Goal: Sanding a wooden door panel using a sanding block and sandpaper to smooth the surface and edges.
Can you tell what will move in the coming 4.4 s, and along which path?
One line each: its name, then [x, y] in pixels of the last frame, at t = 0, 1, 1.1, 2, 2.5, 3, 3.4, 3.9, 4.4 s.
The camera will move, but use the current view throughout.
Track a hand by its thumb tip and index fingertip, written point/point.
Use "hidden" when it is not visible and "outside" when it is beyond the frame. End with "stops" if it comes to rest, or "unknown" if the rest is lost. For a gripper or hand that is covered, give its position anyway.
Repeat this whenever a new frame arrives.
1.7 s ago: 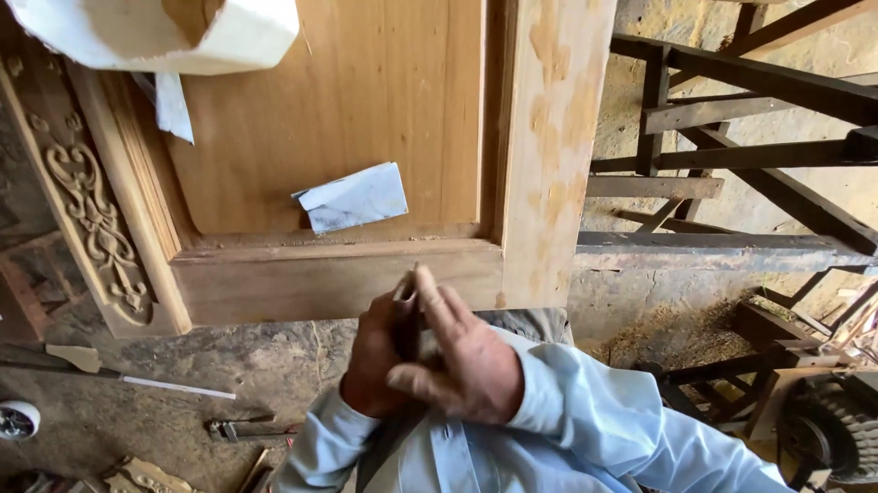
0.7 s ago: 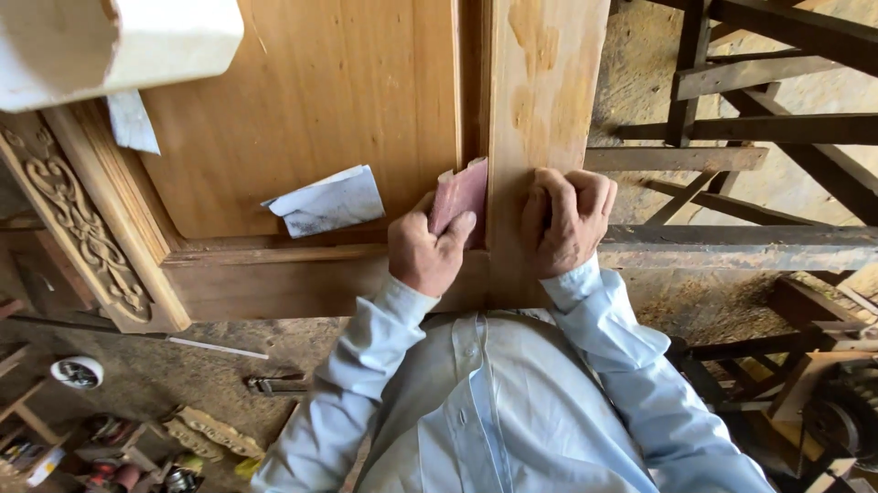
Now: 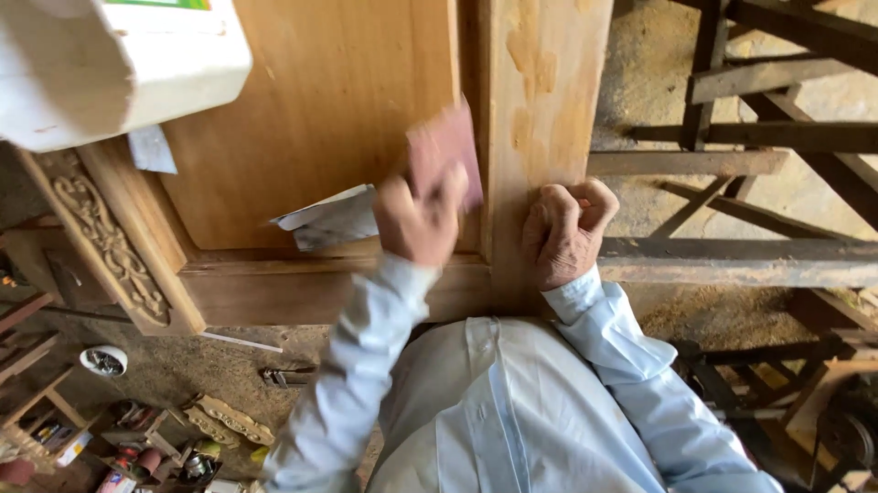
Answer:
folded maroon sandpaper: [444, 159] [459, 200] [459, 223] [458, 194] [459, 214] [457, 199] [425, 133] [464, 221] [465, 149]
left hand: [452, 168]/[431, 182] [466, 197]/[453, 207] [463, 225]/[452, 233] [467, 195]/[455, 200] [467, 219]/[456, 223] [466, 199]/[456, 208] [444, 149]/[413, 150] [472, 228]/[454, 221] [475, 156]/[448, 145]

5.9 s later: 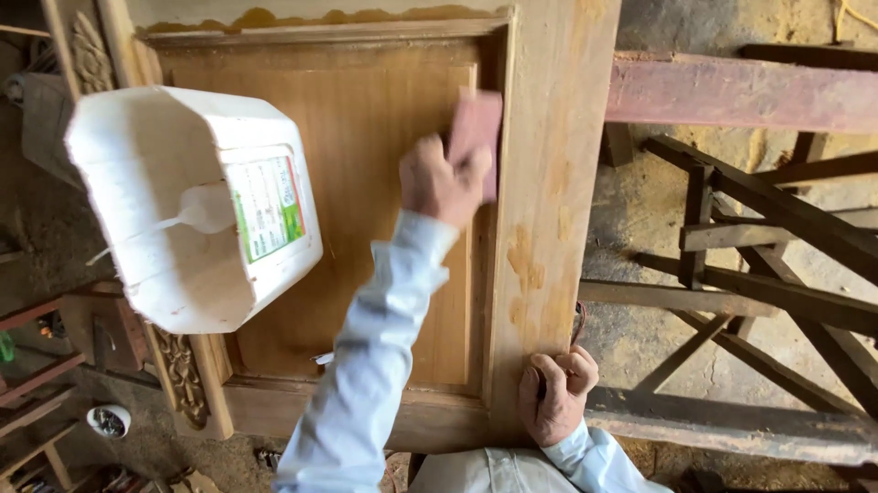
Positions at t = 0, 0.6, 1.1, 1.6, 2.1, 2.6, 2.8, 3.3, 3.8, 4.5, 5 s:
folded maroon sandpaper: [475, 141] [485, 125] [489, 300] [334, 412] [314, 337] [309, 314] stops
left hand: [476, 151]/[444, 172] [484, 132]/[465, 156] [477, 316]/[484, 292] [345, 432]/[327, 437] [328, 362]/[286, 360] [462, 482]/[464, 460] [478, 476]/[474, 445] [562, 467]/[564, 418] [595, 469]/[588, 419] [477, 480]/[473, 449] [369, 401]/[367, 384]
right hand: [537, 368]/[535, 360] [537, 369]/[537, 360] [541, 368]/[537, 354] [495, 384]/[512, 339] [511, 467]/[511, 433] [518, 434]/[547, 403] [487, 480]/[489, 438] [580, 472]/[598, 446] [664, 485]/[677, 468] [507, 417]/[522, 376] [507, 244]/[525, 188]

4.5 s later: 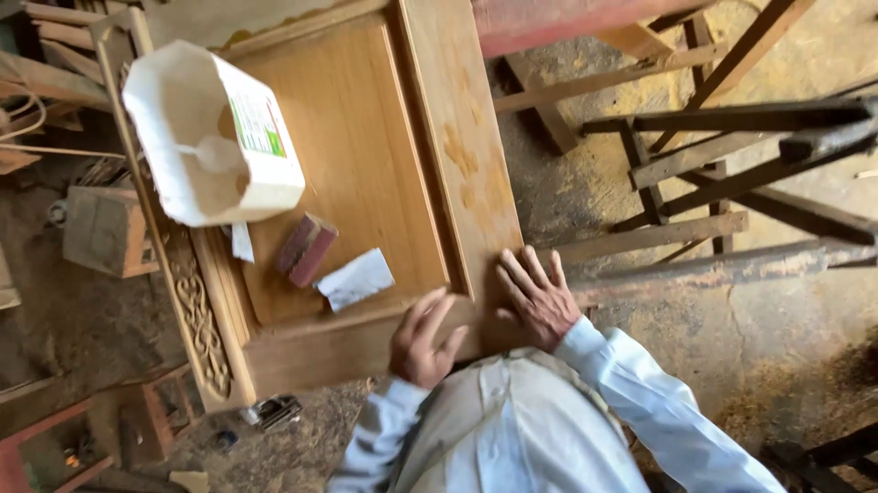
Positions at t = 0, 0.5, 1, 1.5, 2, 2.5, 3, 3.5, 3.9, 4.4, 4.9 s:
left hand: [465, 327]/[452, 295] [365, 298]/[361, 285] [399, 239]/[400, 234] [344, 284]/[355, 278] [377, 289]/[348, 277] [379, 350]/[318, 340] [326, 466]/[313, 454] outside/[251, 489] [257, 490]/[250, 475] [237, 474]/[237, 461] [142, 393]/[150, 381]
right hand: [496, 311]/[496, 268] [445, 147]/[445, 103] outside outside [475, 250]/[473, 200] [502, 369]/[499, 305] [397, 409]/[373, 351] [307, 423]/[314, 377] [322, 420]/[307, 384] [383, 387]/[379, 359] [277, 400]/[279, 376]

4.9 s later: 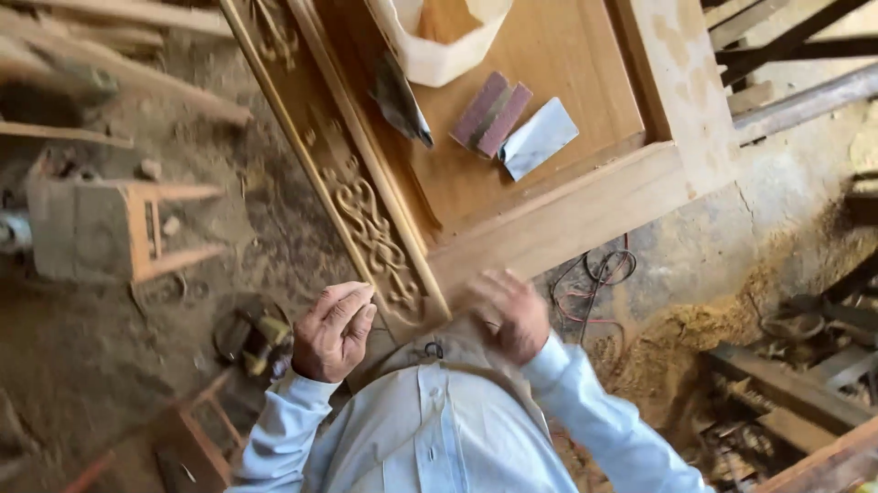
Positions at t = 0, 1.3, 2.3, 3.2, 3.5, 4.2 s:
folded pale blue sandpaper: [538, 138] [487, 292] [488, 282] [486, 277] [498, 278] [593, 286]
left hand: [372, 306]/[374, 291] [409, 241]/[417, 236] [422, 253]/[425, 246] [428, 255]/[433, 247] [506, 222]/[520, 221] [508, 230]/[527, 216]
right hand: [468, 313]/[469, 282] [491, 280]/[495, 301] [493, 277]/[495, 302] [489, 269]/[483, 300] [501, 269]/[495, 299] [600, 276]/[594, 275]

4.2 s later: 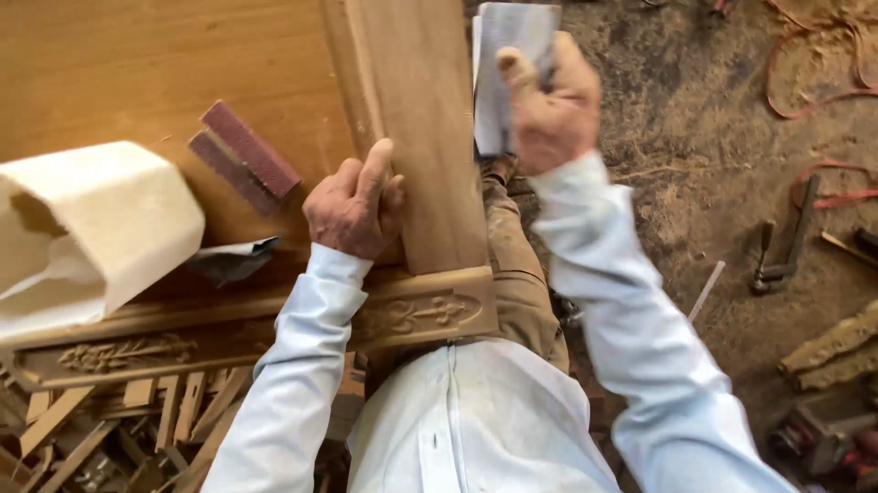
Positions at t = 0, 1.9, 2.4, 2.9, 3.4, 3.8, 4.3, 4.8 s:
folded pale blue sandpaper: [513, 75] [489, 182] outside outside outside outside outside outside
left hand: [396, 178]/[385, 142] [274, 478]/[271, 456] outside/[12, 447] outside outside outside outside outside
right hand: [508, 48]/[508, 49] [531, 159]/[554, 162] outside [11, 326]/outside [16, 303]/[0, 277] [67, 336]/[58, 325] [120, 321]/[114, 307] [158, 322]/[154, 314]

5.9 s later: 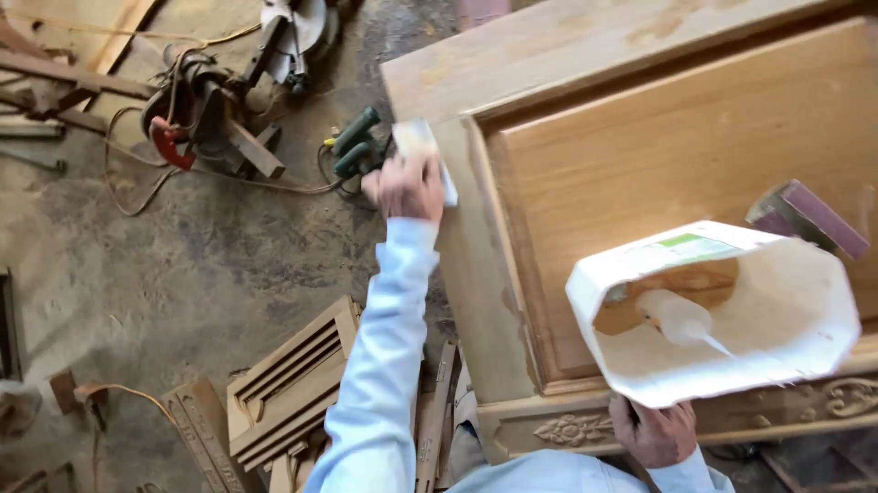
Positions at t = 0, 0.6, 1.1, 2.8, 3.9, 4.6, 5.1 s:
folded maroon sandpaper: [808, 220] [808, 220] [808, 220] [652, 357] [505, 400] [499, 399] [509, 348]
folded pale blue sandpaper: [424, 162] [402, 126] [354, 78] [641, 168] stops
left hand: [426, 166]/[429, 175] [400, 118]/[403, 117] [351, 67]/[349, 55] [645, 405]/[624, 334] [488, 381]/[497, 383] [515, 445]/[490, 376] [448, 433]/[456, 363]
right hand: [620, 394]/[623, 379] [625, 388]/[623, 374] [631, 390]/[633, 376] [827, 466]/[800, 465] [506, 394]/[497, 369] [511, 395]/[511, 376] [511, 382]/[520, 381]

